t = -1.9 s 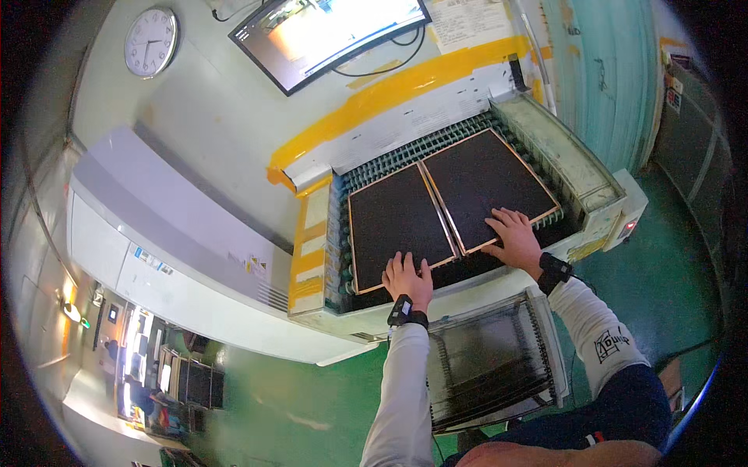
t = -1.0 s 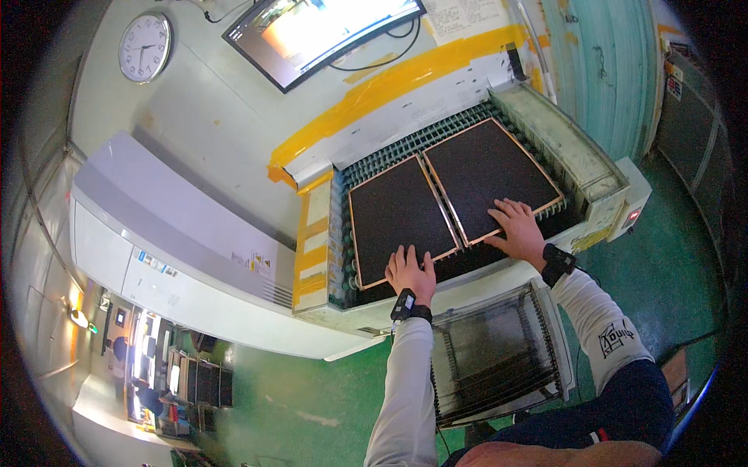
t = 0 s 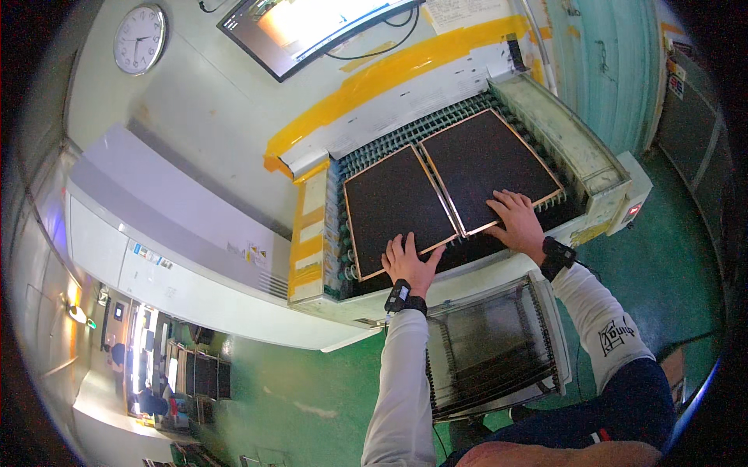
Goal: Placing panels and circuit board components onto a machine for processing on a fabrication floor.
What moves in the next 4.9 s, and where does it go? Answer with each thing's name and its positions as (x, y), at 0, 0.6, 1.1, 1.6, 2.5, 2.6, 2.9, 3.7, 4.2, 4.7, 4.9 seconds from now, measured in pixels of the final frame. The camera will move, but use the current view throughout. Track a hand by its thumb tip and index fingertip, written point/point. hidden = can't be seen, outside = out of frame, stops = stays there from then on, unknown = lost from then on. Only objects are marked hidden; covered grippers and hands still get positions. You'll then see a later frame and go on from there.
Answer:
black copper-edged panel: (397, 211) (404, 208) (389, 210) (392, 256) (377, 299) (377, 297) (390, 306) hidden hidden hidden hidden
black copper-edged panel: (490, 168) (499, 170) (486, 168) (480, 202) (447, 252) (452, 249) (452, 266) (471, 300) (467, 338) (478, 373) (486, 378)
left hand: (439, 249)/(411, 235) (433, 243)/(411, 230) (416, 244)/(401, 232) (429, 303)/(421, 287) (452, 339)/(431, 332) (450, 341)/(429, 333) (391, 327)/(380, 320) (460, 347)/(467, 338) (481, 396)/(484, 381) (507, 420)/(506, 409) (513, 423)/(513, 412)
right hand: (491, 229)/(493, 201) (487, 225)/(493, 198) (482, 219)/(483, 195) (488, 258)/(483, 238) (483, 310)/(463, 289) (486, 307)/(466, 286) (501, 311)/(481, 300) (519, 367)/(488, 359) (539, 397)/(529, 385) (541, 389)/(531, 385) (544, 396)/(535, 394)

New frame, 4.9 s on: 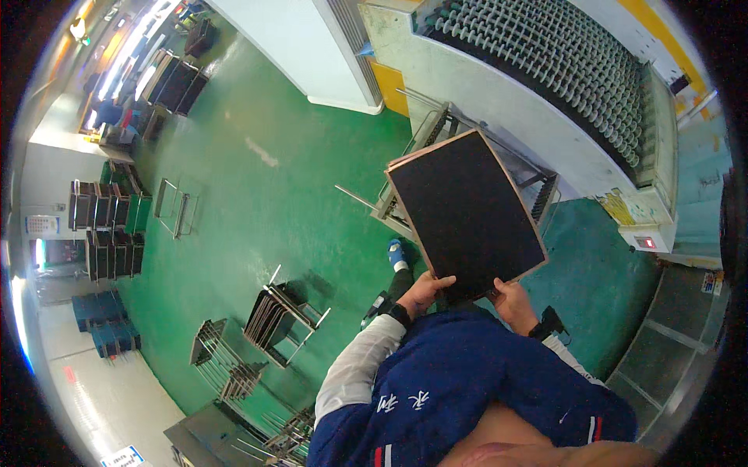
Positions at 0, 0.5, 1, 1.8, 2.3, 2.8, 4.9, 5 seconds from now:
black copper-edged panel: (467, 215) (473, 218) (487, 212) hidden hidden hidden hidden hidden
empty metal rack frame: (174, 208) (174, 208) (174, 208) (174, 208) (174, 208) (174, 208) (179, 230) (179, 235)
left hand: (454, 279)/(458, 269) (420, 277)/(428, 272) (287, 299)/(290, 297) (238, 247)/(243, 249) (206, 237)/(211, 239) (166, 224)/(170, 226) (180, 255)/(184, 253) (177, 265)/(182, 262)
right hand: (497, 279)/(488, 271) (501, 274)/(491, 272) (448, 298)/(453, 307) (288, 170)/(298, 174) (237, 162)/(245, 162) (214, 160)/(220, 160) (169, 189)/(170, 185) (169, 188)/(169, 184)

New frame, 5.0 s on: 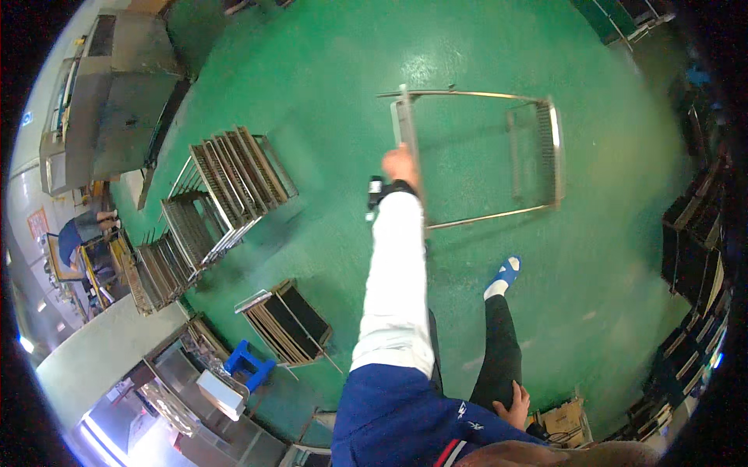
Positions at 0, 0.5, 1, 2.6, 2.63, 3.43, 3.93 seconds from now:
empty metal rack frame: (479, 159) (345, 171) stops
left hand: (403, 144)/(405, 157) (333, 183)/(335, 177) (411, 320)/(413, 309) (669, 120)/(655, 119) (669, 122)/(656, 120) unknown
right hand: (495, 406)/(518, 383) (476, 404)/(495, 384) (517, 383)/(522, 372) (682, 245)/(677, 248) (683, 244)/(678, 246) (697, 231)/(693, 233) (706, 231)/(702, 232)

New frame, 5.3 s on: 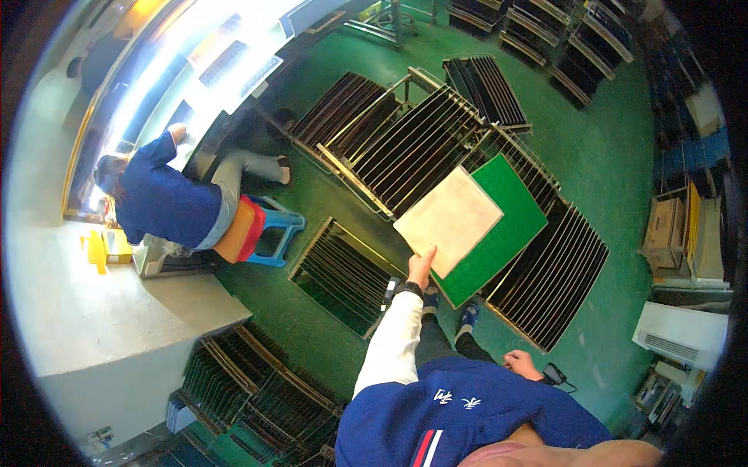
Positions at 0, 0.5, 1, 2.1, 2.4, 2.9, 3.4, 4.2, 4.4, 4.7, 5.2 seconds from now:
green circuit board: (497, 228) (511, 241) (588, 282) (548, 435) (550, 451) (577, 450) (594, 459) (630, 450) (632, 446) (643, 435) (653, 435)
pink sheet in plastic sleeve: (449, 221) (468, 222) (532, 257) (562, 413) (569, 429) (595, 431) (610, 447) (643, 432) (645, 430) (652, 421) (658, 418)
left hand: (434, 248)/(431, 245) (453, 248)/(456, 241) (487, 282)/(496, 269) (563, 391)/(566, 387) (574, 407)/(576, 405) (603, 409)/(602, 409) (617, 431)/(616, 430) (649, 417)/(648, 417) (651, 415)/(650, 415) (657, 409)/(658, 407) (662, 410)/(661, 407)
right hand: (506, 358)/(504, 358) (516, 343)/(513, 345) (563, 349)/(544, 334) (523, 425)/(522, 410) (529, 436)/(530, 426) (557, 437)/(559, 426) (578, 451)/(578, 438) (621, 444)/(622, 440) (624, 439)/(624, 435) (634, 434)/(635, 430) (643, 439)/(644, 437)

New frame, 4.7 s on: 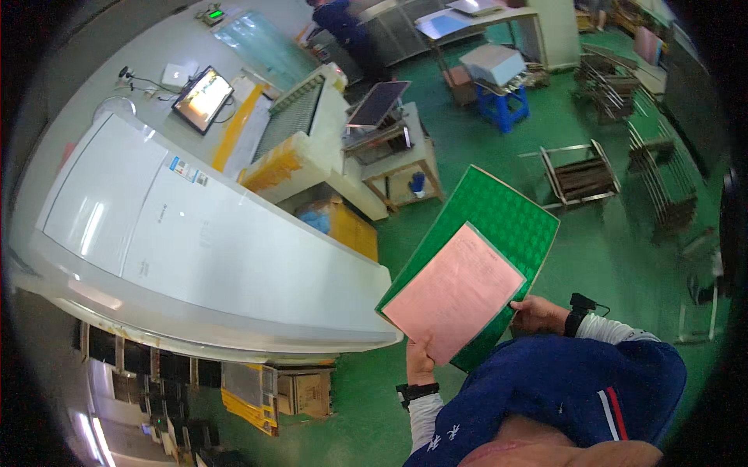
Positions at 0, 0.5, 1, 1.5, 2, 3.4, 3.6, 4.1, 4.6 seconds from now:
green circuit board: (485, 245) (442, 165) (394, 105) (329, 99) (285, 127) (266, 141) stops
pink sheet in plastic sleeve: (453, 293) (425, 230) (378, 188) (352, 206) (340, 207) (338, 190) (348, 191) (349, 169) (379, 139)
left hand: (430, 333)/(425, 322) (410, 265)/(408, 259) (364, 216)/(364, 214) (340, 227)/(344, 227) (339, 211)/(339, 217) (337, 193)/(338, 198) (347, 199)/(350, 201) (345, 178)/(346, 182) (365, 162)/(363, 162)
right hand: (513, 304)/(504, 306) (480, 202)/(475, 202) (427, 122)/(423, 123) (352, 98)/(351, 100) (297, 125)/(297, 124) (280, 146)/(281, 146) (302, 130)/(304, 131) (385, 129)/(388, 133) (397, 121)/(399, 127)

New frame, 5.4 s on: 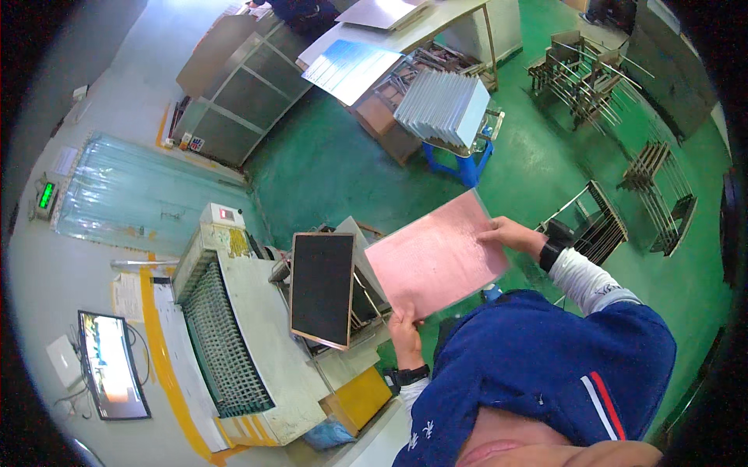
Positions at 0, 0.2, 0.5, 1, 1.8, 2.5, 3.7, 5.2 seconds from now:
pink sheet in plastic sleeve: (436, 256) (443, 232) (434, 186) (379, 148) (420, 104) (432, 111) (404, 105) hidden
left hand: (409, 305)/(410, 303) (407, 278)/(411, 279) (397, 228)/(401, 230) (362, 205)/(365, 206) (363, 184)/(367, 186) (387, 203)/(393, 207) (424, 269)/(428, 269) (460, 264)/(467, 263)
right hand: (480, 240)/(476, 238) (489, 226)/(484, 224) (484, 183)/(478, 182) (427, 138)/(427, 142) (454, 122)/(454, 118) (473, 128)/(474, 124) (413, 174)/(416, 174) (377, 228)/(378, 227)

